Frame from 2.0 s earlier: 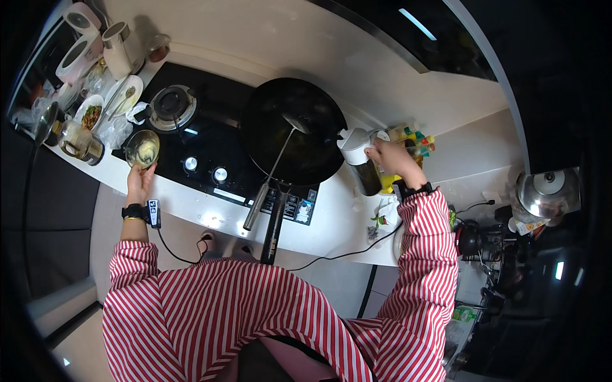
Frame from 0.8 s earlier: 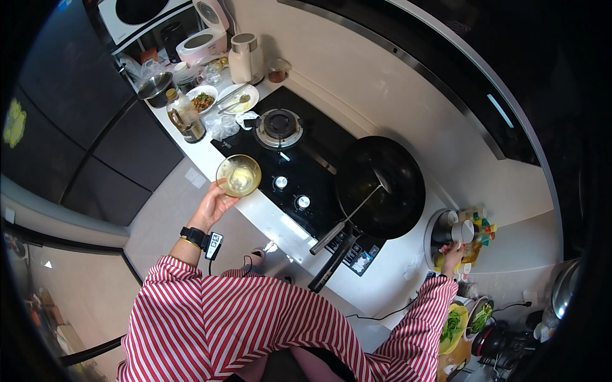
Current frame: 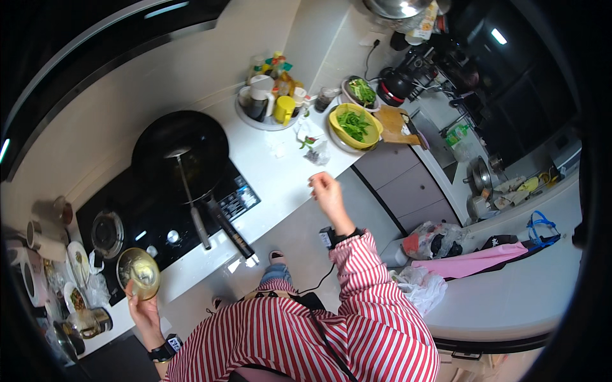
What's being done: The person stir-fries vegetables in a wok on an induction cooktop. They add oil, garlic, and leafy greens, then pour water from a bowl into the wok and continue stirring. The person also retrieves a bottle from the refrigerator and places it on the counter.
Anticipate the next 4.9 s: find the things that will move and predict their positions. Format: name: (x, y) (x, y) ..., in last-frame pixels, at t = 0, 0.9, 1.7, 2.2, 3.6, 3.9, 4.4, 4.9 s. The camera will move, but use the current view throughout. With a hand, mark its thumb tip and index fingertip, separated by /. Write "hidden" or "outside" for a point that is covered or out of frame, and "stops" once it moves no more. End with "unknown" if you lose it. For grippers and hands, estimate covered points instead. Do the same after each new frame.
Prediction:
amber glass bowl: (138, 273) (175, 218) (168, 215) (182, 206) (130, 236) (130, 240) (122, 260) (111, 259)
long thin gold spoon: hidden hidden hidden (207, 184) (143, 224) (151, 221) (145, 216) (161, 192)
left hand: (133, 297)/(130, 280) (166, 245)/(163, 226) (150, 251)/(155, 230) (152, 215)/(159, 203) (117, 254)/(123, 242) (120, 258)/(125, 245) (121, 276)/(124, 267) (142, 237)/(160, 238)
right hand: (312, 178)/(309, 181) (359, 100)/(364, 100) (373, 83)/(371, 83) (251, 161)/(233, 160) (176, 219)/(158, 213) (175, 214)/(169, 217) (174, 219)/(162, 218) (159, 214)/(158, 218)

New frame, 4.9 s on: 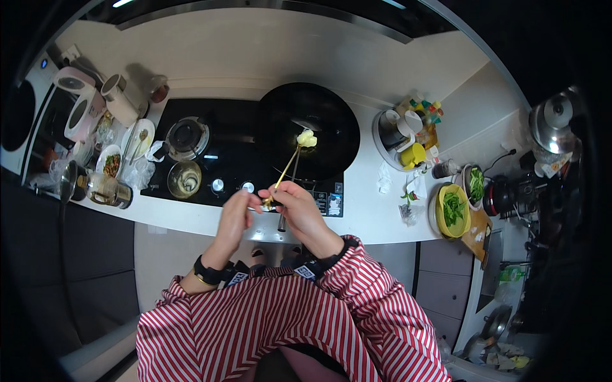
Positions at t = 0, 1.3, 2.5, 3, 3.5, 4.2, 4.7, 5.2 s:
long thin gold spoon: (286, 171) (268, 155) (258, 152) (249, 158) (257, 156) (228, 160) (186, 192) (189, 192)
long steel ladle: (293, 177) (328, 169) (334, 167) (328, 164) (322, 170) (336, 169) (340, 163) (327, 172)
left hand: (238, 192)/(252, 204) (247, 170)/(250, 178) (239, 168)/(242, 177) (233, 176)/(236, 184) (241, 172)/(243, 182) (218, 182)/(222, 190) (185, 202)/(192, 209) (199, 211)/(220, 219)
right hand: (274, 189)/(270, 191) (356, 233)/(356, 223) (365, 225)/(368, 216) (361, 225)/(360, 215) (355, 235)/(355, 224) (364, 228)/(364, 219) (377, 207)/(376, 195) (362, 211)/(355, 188)

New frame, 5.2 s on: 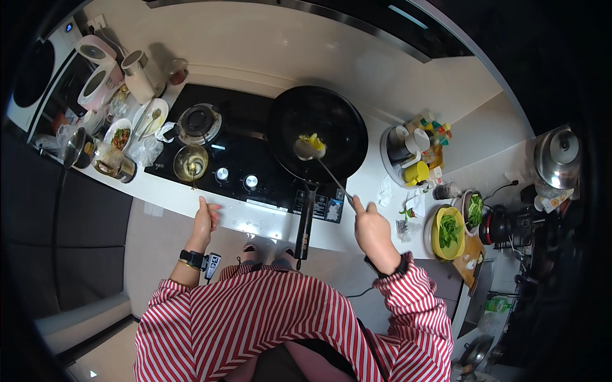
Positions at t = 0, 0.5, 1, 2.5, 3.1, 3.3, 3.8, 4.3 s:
long steel ladle: (332, 177) (327, 171) (312, 171) (289, 156) (286, 159) (292, 161) (298, 168) (302, 174)
left hand: (200, 197)/(220, 208) (237, 202)/(253, 218) (262, 202)/(274, 216) (270, 192)/(270, 196) (271, 191)/(275, 194) (274, 194)/(280, 196) (291, 194)/(294, 196) (290, 194)/(301, 207)
right hand: (361, 219)/(357, 196) (360, 212)/(354, 188) (328, 211)/(327, 197) (341, 235)/(341, 232) (342, 235)/(344, 232) (336, 233)/(337, 229) (314, 233)/(316, 230) (329, 233)/(313, 239)

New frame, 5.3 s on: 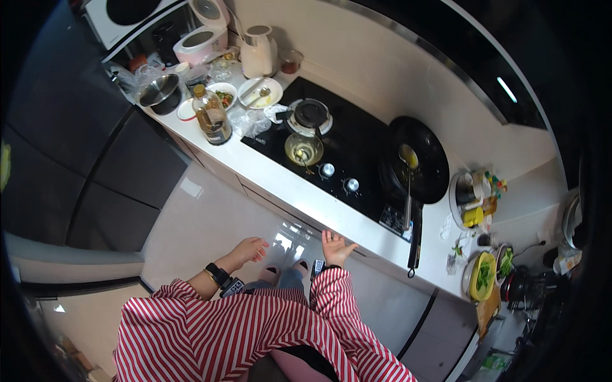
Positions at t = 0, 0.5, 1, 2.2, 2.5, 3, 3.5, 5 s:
pull-out dish rack drawer: (292, 216) (301, 222) (286, 243) (281, 260) (284, 250) (324, 232) stops
white panda-print dish: hidden hidden (301, 234) (294, 246) (339, 281) (456, 340) (490, 348) (494, 351)
left hand: (263, 240)/(268, 248) (274, 237)/(275, 241) (273, 243)/(272, 249) (258, 261)/(258, 267) (261, 246)/(257, 250) (449, 319)/(444, 322) (495, 339)/(493, 337) (498, 344)/(496, 344)
right hand: (360, 245)/(340, 230) (345, 249)/(326, 242) (304, 242)/(306, 235) (302, 249)/(306, 233) (352, 294)/(361, 271) (452, 355)/(457, 344) (486, 359)/(484, 354) (494, 356)/(492, 353)

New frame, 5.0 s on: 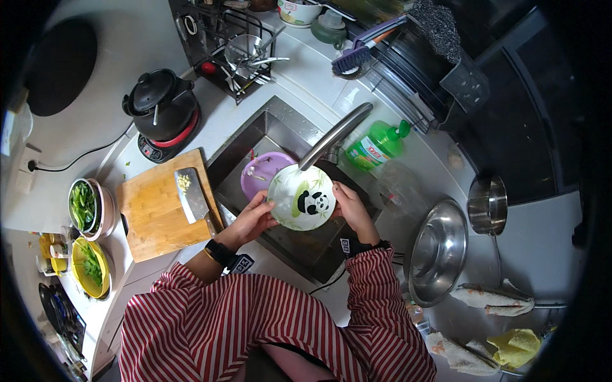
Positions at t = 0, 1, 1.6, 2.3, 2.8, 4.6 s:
white panda-print dish: (302, 197) (288, 171) (297, 188) (152, 282) (93, 325) (83, 310)
left hand: (271, 198)/(278, 192) (266, 180)/(268, 160) (269, 192)/(274, 188) (149, 285)/(153, 274) (104, 331)/(103, 326) (69, 349)/(70, 349)
right hand: (336, 182)/(324, 183) (313, 168)/(309, 167) (330, 162)/(322, 163) (221, 238)/(221, 228) (128, 330)/(120, 323) (75, 338)/(75, 336)

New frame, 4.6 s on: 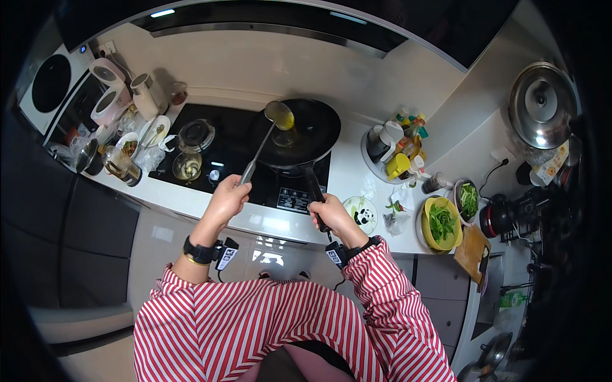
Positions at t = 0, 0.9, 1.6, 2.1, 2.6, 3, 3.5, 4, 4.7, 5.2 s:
long steel ladle: (260, 148) (252, 144) (259, 147) (264, 145) (275, 150) (269, 152) (276, 155) (282, 157) (291, 156) (291, 156)
black wok: (295, 133) (290, 133) (292, 136) (295, 134) (296, 133) (302, 144) (295, 137) stops
left hand: (251, 183)/(251, 187) (236, 186)/(229, 180) (239, 191)/(230, 186) (241, 185)/(234, 182) (250, 190)/(243, 187) (255, 182)/(251, 186) (268, 178)/(265, 184) (268, 177)/(270, 185) (404, 248)/(404, 246) (439, 258)/(437, 255)
right hand: (310, 206)/(312, 206) (322, 202)/(325, 202) (328, 219)/(328, 215) (313, 205)/(316, 204) (328, 213)/(329, 209) (322, 206)/(326, 207) (290, 214)/(293, 213) (305, 205)/(308, 205) (437, 264)/(440, 261) (470, 284)/(475, 285)

